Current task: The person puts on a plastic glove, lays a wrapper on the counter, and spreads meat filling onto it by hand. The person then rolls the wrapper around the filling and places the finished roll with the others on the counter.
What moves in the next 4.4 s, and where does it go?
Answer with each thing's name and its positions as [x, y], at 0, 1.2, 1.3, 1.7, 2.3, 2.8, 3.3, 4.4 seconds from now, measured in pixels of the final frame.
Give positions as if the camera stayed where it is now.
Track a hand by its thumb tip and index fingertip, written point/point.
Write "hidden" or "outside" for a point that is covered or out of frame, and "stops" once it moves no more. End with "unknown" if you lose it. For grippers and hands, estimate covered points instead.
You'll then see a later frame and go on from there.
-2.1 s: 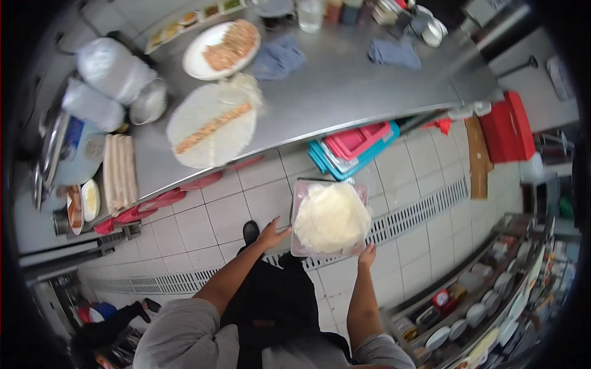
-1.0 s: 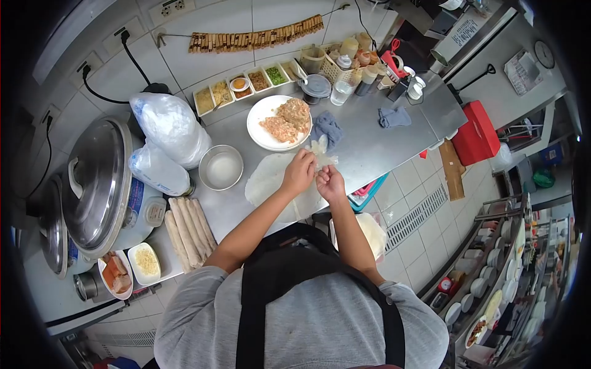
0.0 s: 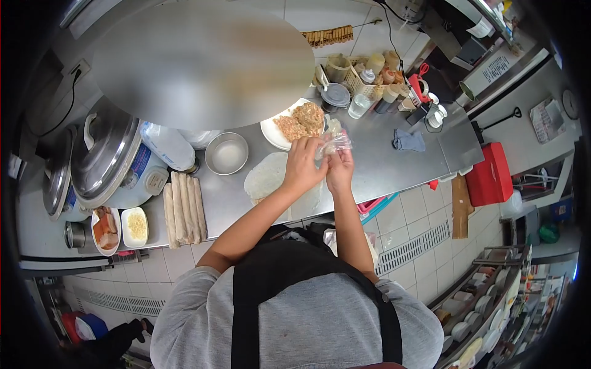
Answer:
left hand: [323, 154]/[320, 148] [371, 186]/[370, 187] [378, 191]/[376, 192] [372, 205]/[371, 205] [336, 186]/[338, 189] [348, 202]/[350, 188] [320, 209]/[315, 203] [250, 182]/[244, 183]
right hand: [329, 149]/[341, 132] [407, 156]/[387, 138] [412, 164]/[394, 141] [414, 154]/[402, 136] [414, 147]/[396, 124] [426, 164]/[406, 125] [382, 132]/[360, 116] [316, 191]/[319, 192]

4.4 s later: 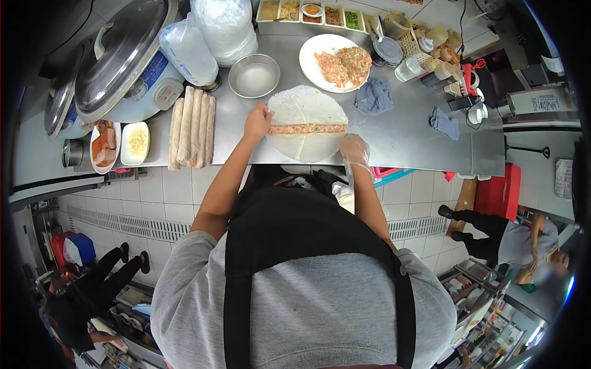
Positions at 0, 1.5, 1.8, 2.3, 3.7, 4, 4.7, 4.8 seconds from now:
spring roll wrapper with meat filling: [307, 127] [303, 117] [300, 115] [297, 115] [295, 129] stops
left hand: [272, 111]/[265, 111] [291, 107]/[290, 106] [290, 98]/[289, 95] [294, 127]/[296, 109] [287, 143]/[285, 133] [292, 143]/[290, 134] [294, 145]/[297, 135] [293, 144]/[297, 135]
right hand: [341, 140]/[344, 142] [334, 112]/[336, 106] [320, 120]/[322, 112] [306, 127]/[307, 119] [321, 126]/[327, 124] [320, 127]/[326, 125] [315, 124]/[319, 121] [308, 133]/[311, 128]

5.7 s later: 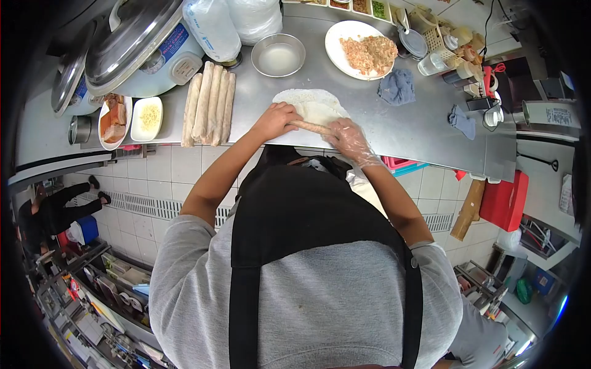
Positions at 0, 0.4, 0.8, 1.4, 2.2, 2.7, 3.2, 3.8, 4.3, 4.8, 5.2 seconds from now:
left hand: [294, 130]/[300, 121] [291, 122]/[305, 113] [328, 161]/[333, 148] [325, 146]/[332, 137] [306, 128]/[310, 119] [295, 124]/[298, 114] [291, 125]/[296, 114] [285, 127]/[286, 116] [287, 121]/[286, 111] [296, 123]/[299, 113] [299, 118]/[304, 107]
right hand: [328, 139]/[330, 129] [324, 110]/[326, 113] [330, 87]/[317, 96] [332, 101]/[338, 98] [335, 92]/[334, 95] [323, 95]/[333, 91] [319, 140]/[322, 128] [333, 104]/[338, 103] [331, 143]/[332, 134] [334, 139]/[336, 135] [333, 130]/[336, 126]

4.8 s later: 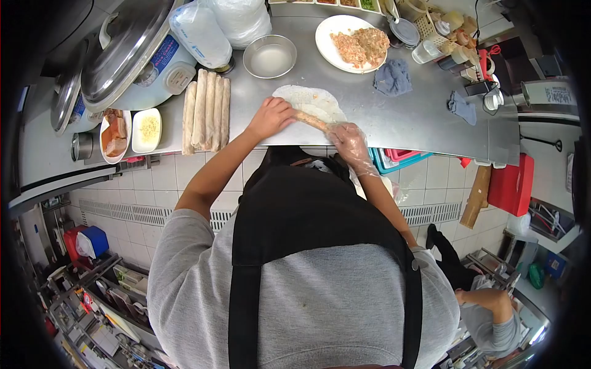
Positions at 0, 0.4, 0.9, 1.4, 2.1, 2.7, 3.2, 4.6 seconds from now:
spring roll wrapper with meat filling: [310, 116] [309, 112] [310, 108] [305, 110] [300, 107] [315, 112] [315, 112] [311, 110]
left hand: [292, 122]/[295, 112] [296, 117]/[300, 105] [299, 103]/[296, 102] [294, 78]/[289, 70] [331, 120]/[330, 113] [308, 103]/[305, 88] [320, 123]/[317, 101] [302, 119]/[303, 104]
right hand: [332, 135]/[333, 131] [330, 126]/[333, 121] [327, 125]/[328, 118] [337, 125]/[335, 117] [340, 128]/[345, 120] [341, 129]/[346, 121] [340, 128]/[345, 120] [337, 120]/[337, 113]

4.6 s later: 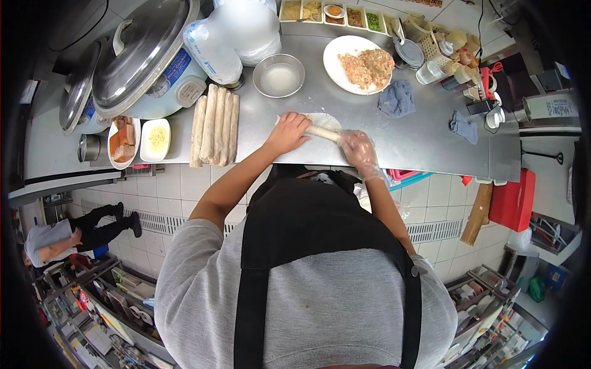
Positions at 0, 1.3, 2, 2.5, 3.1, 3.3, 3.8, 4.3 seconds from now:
spring roll wrapper with meat filling: [317, 130] [322, 118] [325, 115] [318, 114] [328, 124] [331, 128] [315, 135] [310, 122]
left hand: [308, 139]/[309, 124] [324, 127]/[326, 117] [355, 134]/[356, 129] [356, 135]/[351, 128] [368, 124]/[371, 116] [339, 95]/[332, 87] [318, 132]/[307, 109] [341, 138]/[338, 134]
right hand: [341, 141]/[342, 134] [340, 122]/[341, 116] [359, 133]/[361, 131] [358, 127]/[359, 122] [366, 116]/[358, 107] [378, 104]/[376, 93] [342, 150]/[343, 142] [345, 139]/[345, 134]

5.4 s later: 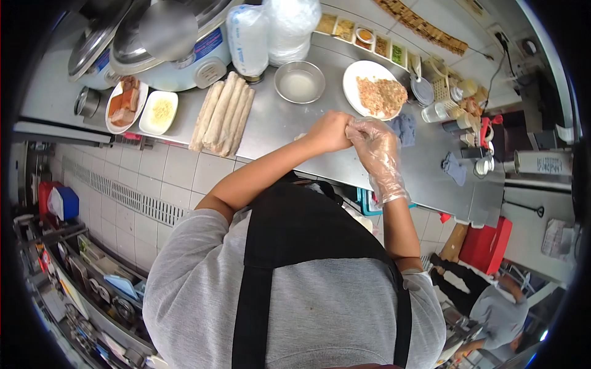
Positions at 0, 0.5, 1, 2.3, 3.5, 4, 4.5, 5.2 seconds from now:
pink tray of wrappers: [364, 224] hidden hidden [356, 239] [340, 244] [336, 251] [390, 230] [416, 177]
spring roll wrapper with meat filling: [323, 136] [277, 128] [199, 123] hidden hidden hidden hidden hidden
left hand: [359, 139]/[352, 132] [286, 93]/[279, 95] [197, 149]/[191, 142] [364, 222]/[355, 223] [343, 217]/[343, 211] [339, 223]/[334, 222] [393, 194]/[383, 181] [391, 175]/[398, 167]
right hand: [352, 133]/[353, 126] [297, 90]/[292, 80] [213, 91]/[208, 93] [366, 256]/[366, 256] [322, 261]/[321, 262] [324, 273]/[321, 267] [377, 265]/[373, 258] [413, 226]/[409, 226]

